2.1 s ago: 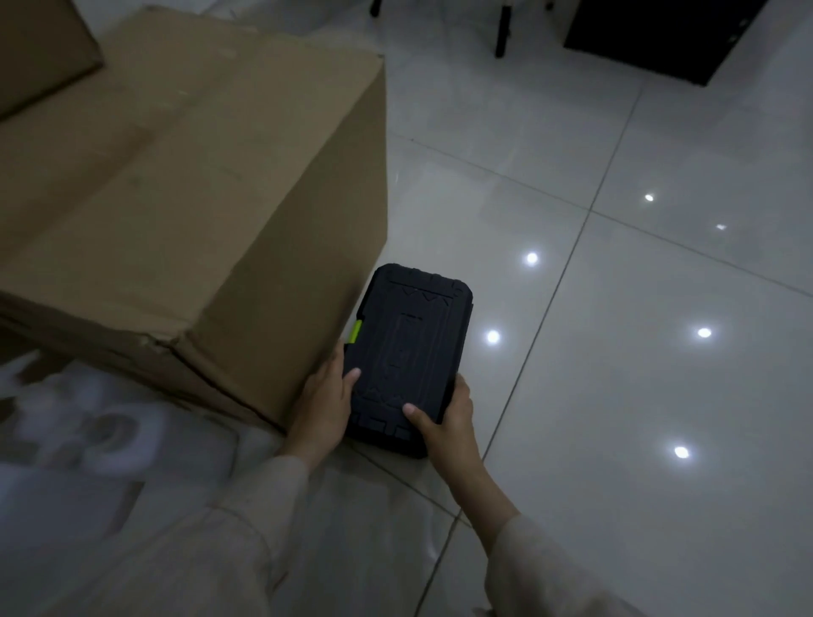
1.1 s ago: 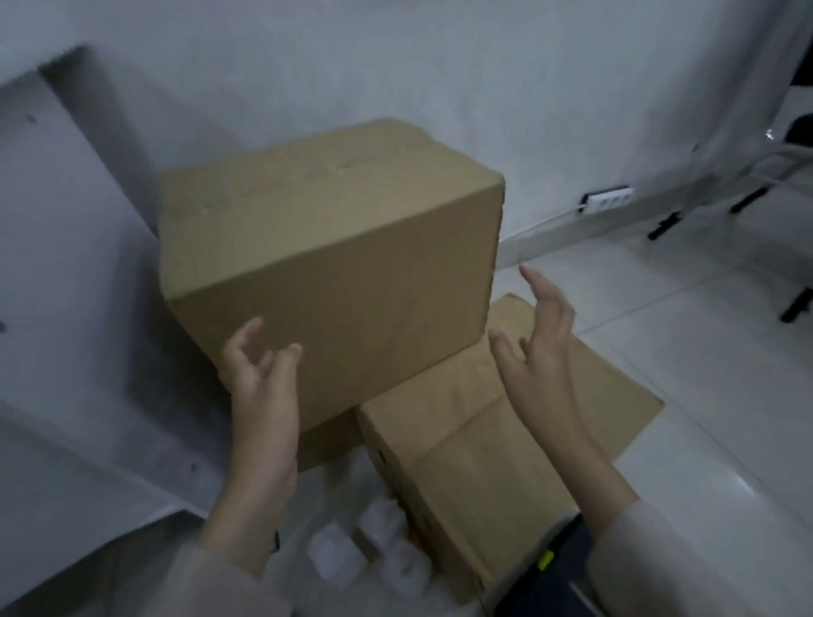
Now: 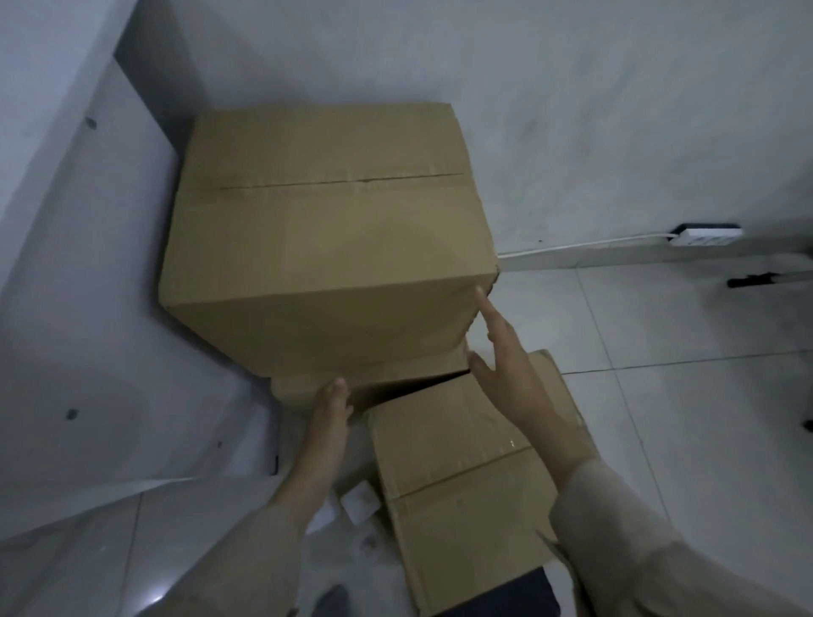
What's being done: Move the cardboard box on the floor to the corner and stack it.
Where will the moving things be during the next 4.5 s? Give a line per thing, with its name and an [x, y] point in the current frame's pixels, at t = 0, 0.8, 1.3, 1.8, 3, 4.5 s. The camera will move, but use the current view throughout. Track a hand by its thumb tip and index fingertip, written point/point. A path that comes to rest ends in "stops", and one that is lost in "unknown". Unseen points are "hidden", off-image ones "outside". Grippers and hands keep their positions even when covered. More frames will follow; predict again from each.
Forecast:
taped cardboard box: [470, 483] [496, 465] [658, 479] outside outside [331, 115]
large cardboard box: [328, 242] [328, 242] [328, 242] [328, 242] [328, 242] [350, 283]
left hand: [343, 385]/[343, 378] [452, 463]/[399, 469] [512, 521]/[391, 536] unknown
right hand: [476, 358]/[486, 294] [589, 437]/[602, 422] outside unknown

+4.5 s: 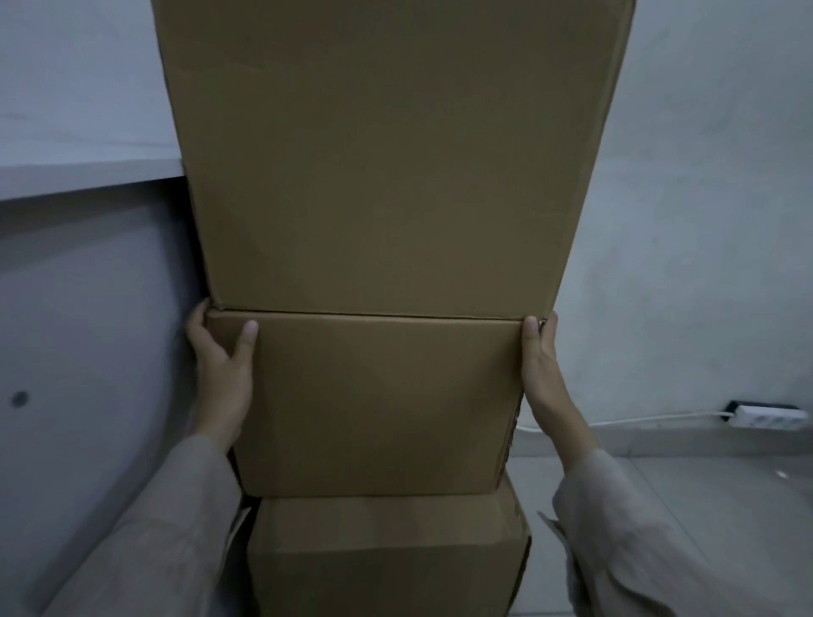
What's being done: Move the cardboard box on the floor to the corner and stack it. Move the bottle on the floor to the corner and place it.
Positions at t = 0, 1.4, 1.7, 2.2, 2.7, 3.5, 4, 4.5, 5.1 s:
plain cardboard box: [387, 553] [378, 556] [376, 544] [379, 552] [373, 573] stops
white pump bottle: outside outside outside outside outside [276, 610] [275, 591] stops
white pump bottle with amber liquid: outside outside outside outside outside outside [319, 594] stops
white pump bottle: hidden hidden hidden hidden outside outside outside outside [364, 604]
left hand: [252, 321]/[208, 297] [302, 520]/[245, 484] [306, 509]/[245, 480] [297, 512]/[253, 483] outside outside/[282, 587] outside outside outside/[344, 599]
right hand: [529, 315]/[529, 297] [455, 515]/[496, 476] [460, 499]/[494, 479] [461, 503]/[496, 483] outside outside/[334, 588] outside outside outside/[387, 592]

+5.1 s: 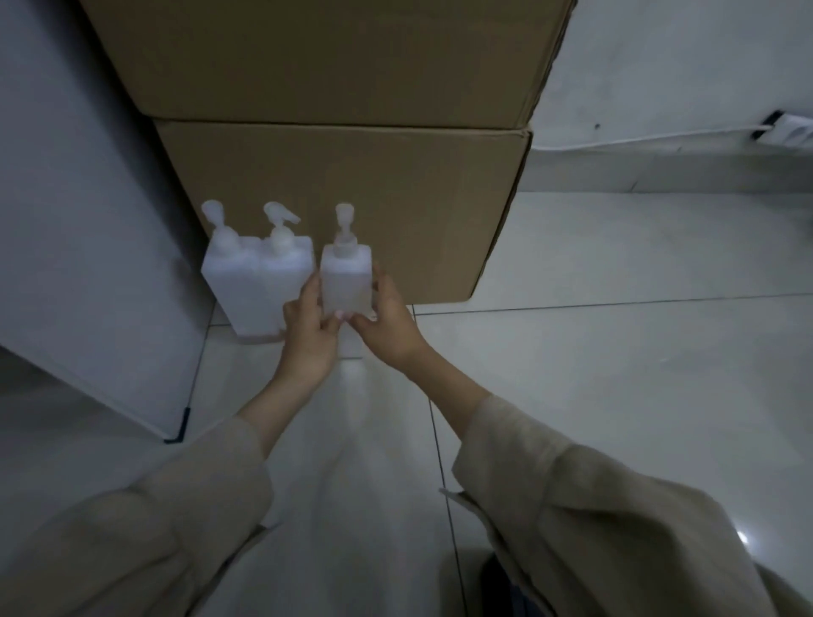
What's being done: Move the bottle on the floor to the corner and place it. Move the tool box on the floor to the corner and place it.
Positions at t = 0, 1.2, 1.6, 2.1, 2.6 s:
black tool box with green latch: [508, 592] outside [494, 521] [290, 404] [287, 381]
left hand: [339, 308]/[321, 268] outside/[493, 557] [404, 469]/[384, 431] [283, 477]/[262, 401] [269, 445]/[257, 356]
right hand: [347, 317]/[373, 267] [717, 610]/[725, 597] [570, 479]/[588, 449] [336, 449]/[367, 348] [309, 431]/[358, 338]

